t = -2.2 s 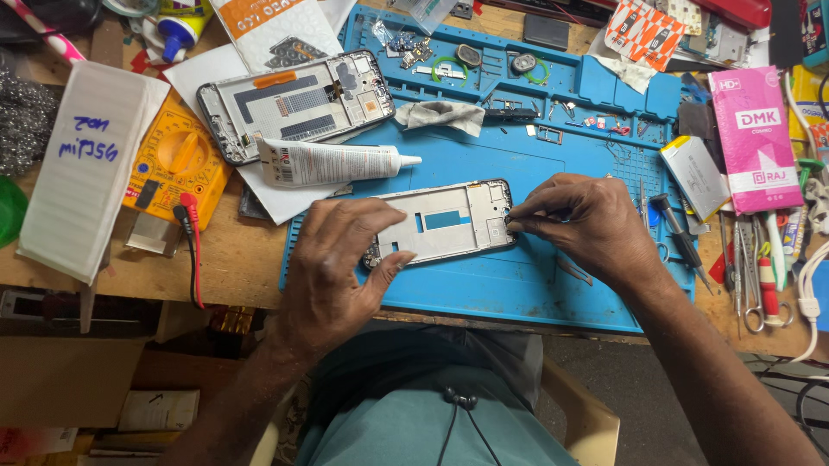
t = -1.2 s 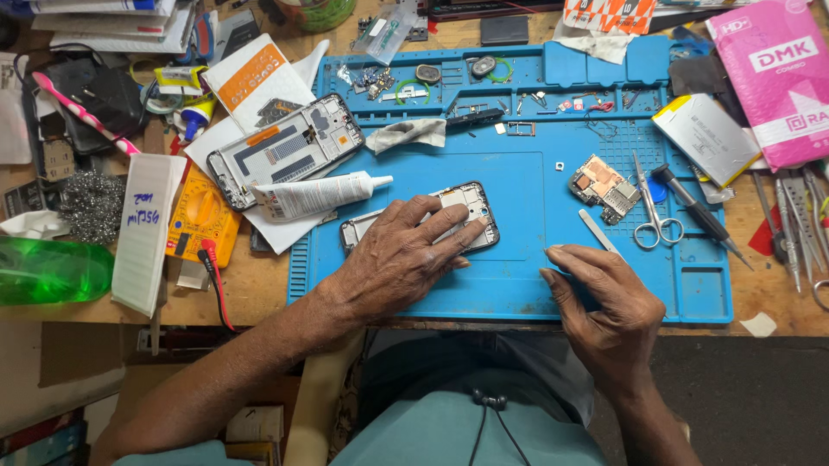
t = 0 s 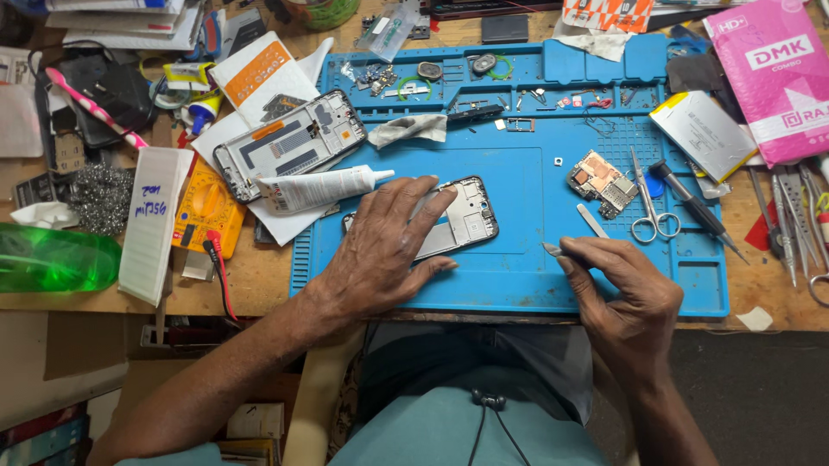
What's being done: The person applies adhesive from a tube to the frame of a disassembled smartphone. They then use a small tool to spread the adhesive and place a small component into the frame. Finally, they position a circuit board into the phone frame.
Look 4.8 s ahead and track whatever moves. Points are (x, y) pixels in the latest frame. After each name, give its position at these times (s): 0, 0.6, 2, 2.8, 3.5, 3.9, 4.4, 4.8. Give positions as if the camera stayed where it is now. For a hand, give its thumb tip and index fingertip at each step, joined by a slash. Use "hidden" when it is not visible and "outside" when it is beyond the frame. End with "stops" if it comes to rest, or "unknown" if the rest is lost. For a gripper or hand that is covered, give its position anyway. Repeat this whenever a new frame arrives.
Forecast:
black and white adhesive tube: (321, 188) (321, 188) (321, 188) (321, 188) (321, 188) (321, 188) (336, 165) (421, 314)
small white tube cap: (385, 175) (385, 175) (385, 175) (385, 175) (385, 175) (385, 175) (381, 162) (336, 290)
crumpled grey-white cloth: (408, 129) (408, 129) (586, 153) (521, 213) (524, 226) (670, 192) stops
silver phone frame with cutouts: (422, 220) (426, 222) (415, 232) (437, 221) (449, 217) (450, 220) (443, 223) (443, 223)
left hand: (453, 267)/(450, 193) (445, 259)/(441, 193) (478, 175)/(489, 126) (445, 254)/(461, 184) (464, 252)/(496, 222) (448, 254)/(466, 191) (336, 183)/(346, 139) (408, 318)/(398, 279)
right hand: (558, 263)/(560, 243) (479, 265)/(489, 227) (562, 156)/(559, 132) (531, 250)/(501, 214) (544, 243)/(524, 221) (685, 218)/(674, 182) (667, 272)/(668, 262) (504, 324)/(500, 298)

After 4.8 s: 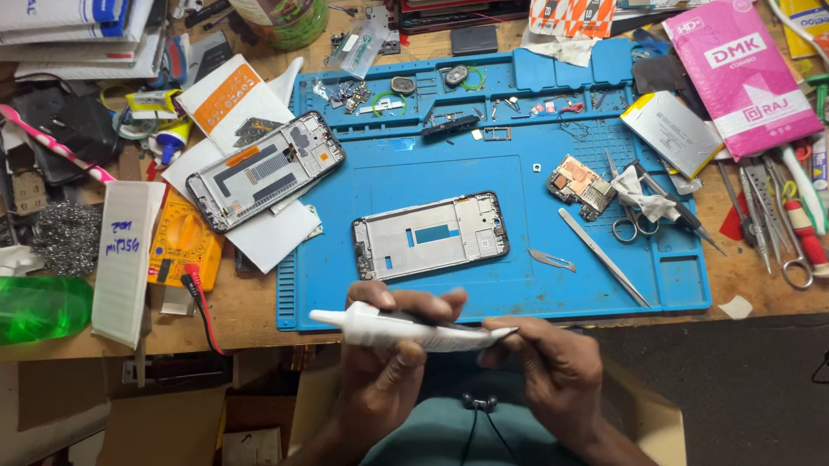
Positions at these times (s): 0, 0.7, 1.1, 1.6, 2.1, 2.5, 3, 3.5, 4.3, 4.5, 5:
black and white adhesive tube: (414, 333) (515, 347) (519, 361) (512, 329) (526, 336) (534, 335) (601, 251) (556, 241) (546, 238) stops
small white tube cap: (325, 317) (427, 337) (435, 338) (448, 338) (461, 339) (452, 316) (348, 206) stops
left hand: (402, 346)/(389, 305) (421, 343)/(416, 325) (475, 373)/(483, 329) (484, 360)/(512, 342) (470, 357)/(472, 341) (455, 319)/(459, 309) (449, 275)/(444, 194) stops
right hand: (499, 339)/(493, 312) (579, 356)/(579, 323) (601, 387)/(607, 353) (584, 330)/(542, 279) (571, 351)/(559, 312) (571, 363)/(585, 328) (624, 283)/(628, 248) (561, 255)/(582, 233) (552, 252)/(568, 226) stops

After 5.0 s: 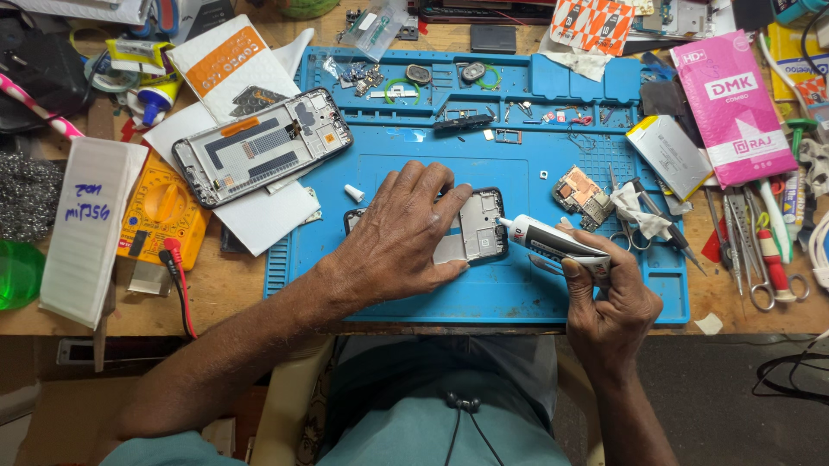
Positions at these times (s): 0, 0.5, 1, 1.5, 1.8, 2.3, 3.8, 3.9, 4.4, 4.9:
black and white adhesive tube: (557, 246) (556, 248) (553, 250) (547, 252) (546, 253) (554, 252) (522, 223) (519, 224) (542, 221) (539, 222)
left hand: (460, 269)/(465, 189) (459, 269)/(465, 191) (456, 270)/(462, 191) (455, 269)/(460, 191) (455, 270)/(461, 191) (456, 264)/(469, 190) (459, 271)/(466, 197) (456, 270)/(461, 200) (454, 274)/(460, 201) (451, 268)/(448, 214)
right hand: (565, 260)/(584, 236) (560, 263)/(581, 243) (560, 268)/(580, 248) (550, 270)/(572, 249) (550, 271)/(571, 250) (561, 268)/(581, 247) (525, 240)/(530, 210) (524, 242)/(526, 213) (550, 236)/(551, 202) (553, 238)/(544, 206)

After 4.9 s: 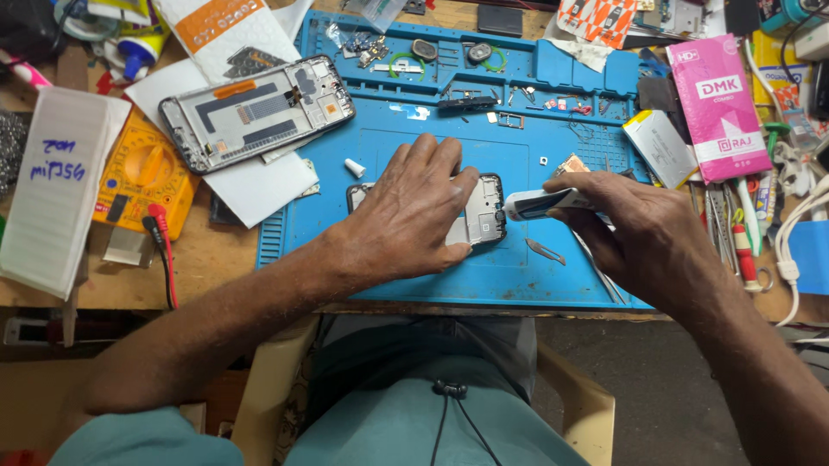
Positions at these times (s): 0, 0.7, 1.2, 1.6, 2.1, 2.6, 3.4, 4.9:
black and white adhesive tube: (549, 202) (542, 200) (539, 199) (572, 200) (594, 272) (573, 221) (556, 222) (811, 321)
silver phone frame with cutouts: (427, 212) (423, 212) (425, 212) (428, 212) (457, 216) (449, 214) (436, 213) (438, 215)
left hand: (457, 245)/(458, 190) (458, 248)/(460, 187) (455, 250)/(464, 183) (456, 254)/(466, 183) (551, 333)/(563, 249) (473, 252)/(470, 174) (467, 249)/(463, 174) (669, 256)/(701, 252)
right hand: (561, 218)/(556, 186) (552, 215)/(547, 180) (547, 215)/(546, 182) (593, 212)/(598, 187) (656, 285)/(614, 261) (589, 228)/(597, 211) (560, 241)/(568, 210) outside

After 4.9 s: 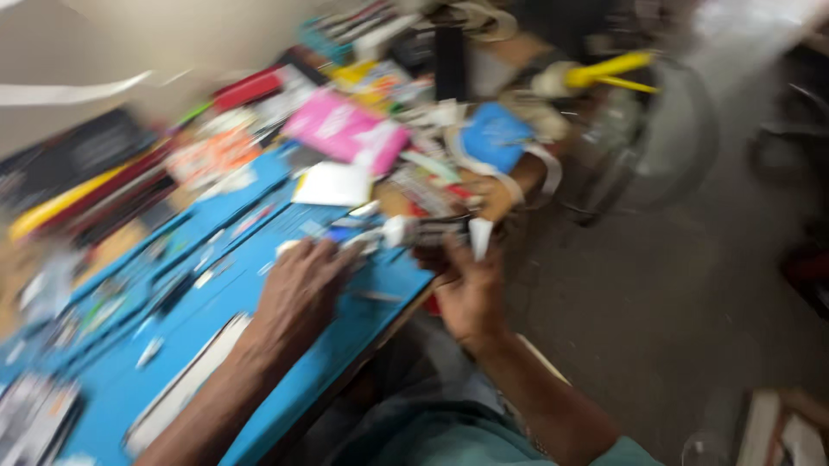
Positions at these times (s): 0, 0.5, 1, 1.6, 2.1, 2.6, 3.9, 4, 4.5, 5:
black and white adhesive tube: (438, 233) (428, 254) (386, 349) (334, 327) (296, 292) (283, 301) (292, 306) stops
small white tube cap: (150, 351) (150, 351) (150, 351) (150, 351) (227, 339) (247, 330) (253, 334) stops
crumpled grey-white cloth: hidden (340, 253) (281, 340) outside outside stops
left hand: (340, 276)/(358, 252) (327, 272)/(328, 257) (280, 358)/(269, 340) outside (187, 373)/(188, 355) (196, 372)/(199, 351) (202, 378)/(205, 359) stops
right hand: (454, 239)/(454, 213) (443, 265)/(454, 228) (392, 377)/(398, 351) (324, 346)/(325, 315) (292, 294)/(272, 285) (277, 306)/(256, 296) (284, 314)/(266, 300) stops

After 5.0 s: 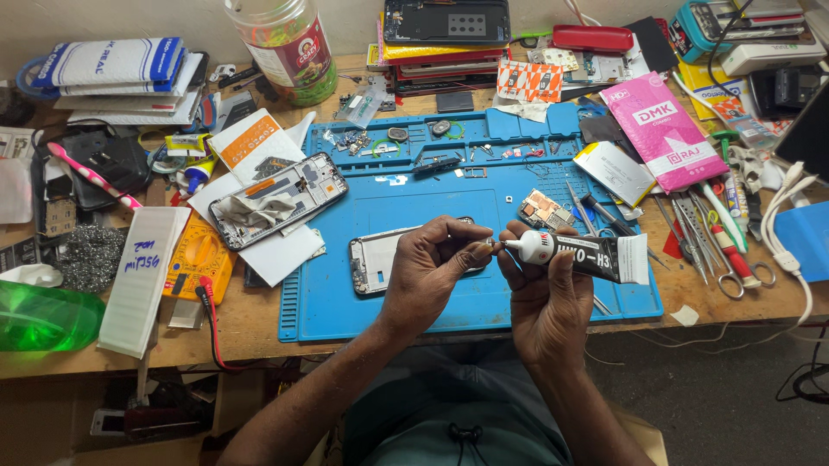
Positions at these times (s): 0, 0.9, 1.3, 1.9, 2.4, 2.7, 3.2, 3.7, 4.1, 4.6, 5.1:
black and white adhesive tube: (583, 254) (591, 254) (582, 250) (598, 271) (586, 253) (583, 253) (584, 253) (587, 255) (598, 268) (513, 240) (395, 180)
left hand: (482, 249)/(488, 238) (482, 256)/(486, 244) (484, 259)/(485, 245) (477, 255)/(489, 247) (484, 255)/(491, 244) (481, 251)/(488, 244) (482, 253)/(491, 245) (485, 255)/(492, 244) (490, 268)/(491, 253) (468, 267)/(469, 225) (368, 202)/(365, 173)
right hand: (571, 254)/(558, 229) (565, 261)/(568, 225) (567, 255)/(559, 223) (556, 277)/(572, 239) (569, 259)/(564, 226) (572, 258)/(562, 226) (573, 259)/(561, 226) (573, 262)/(563, 229) (553, 275)/(569, 240) (516, 255)/(528, 209) (519, 201)/(517, 191)

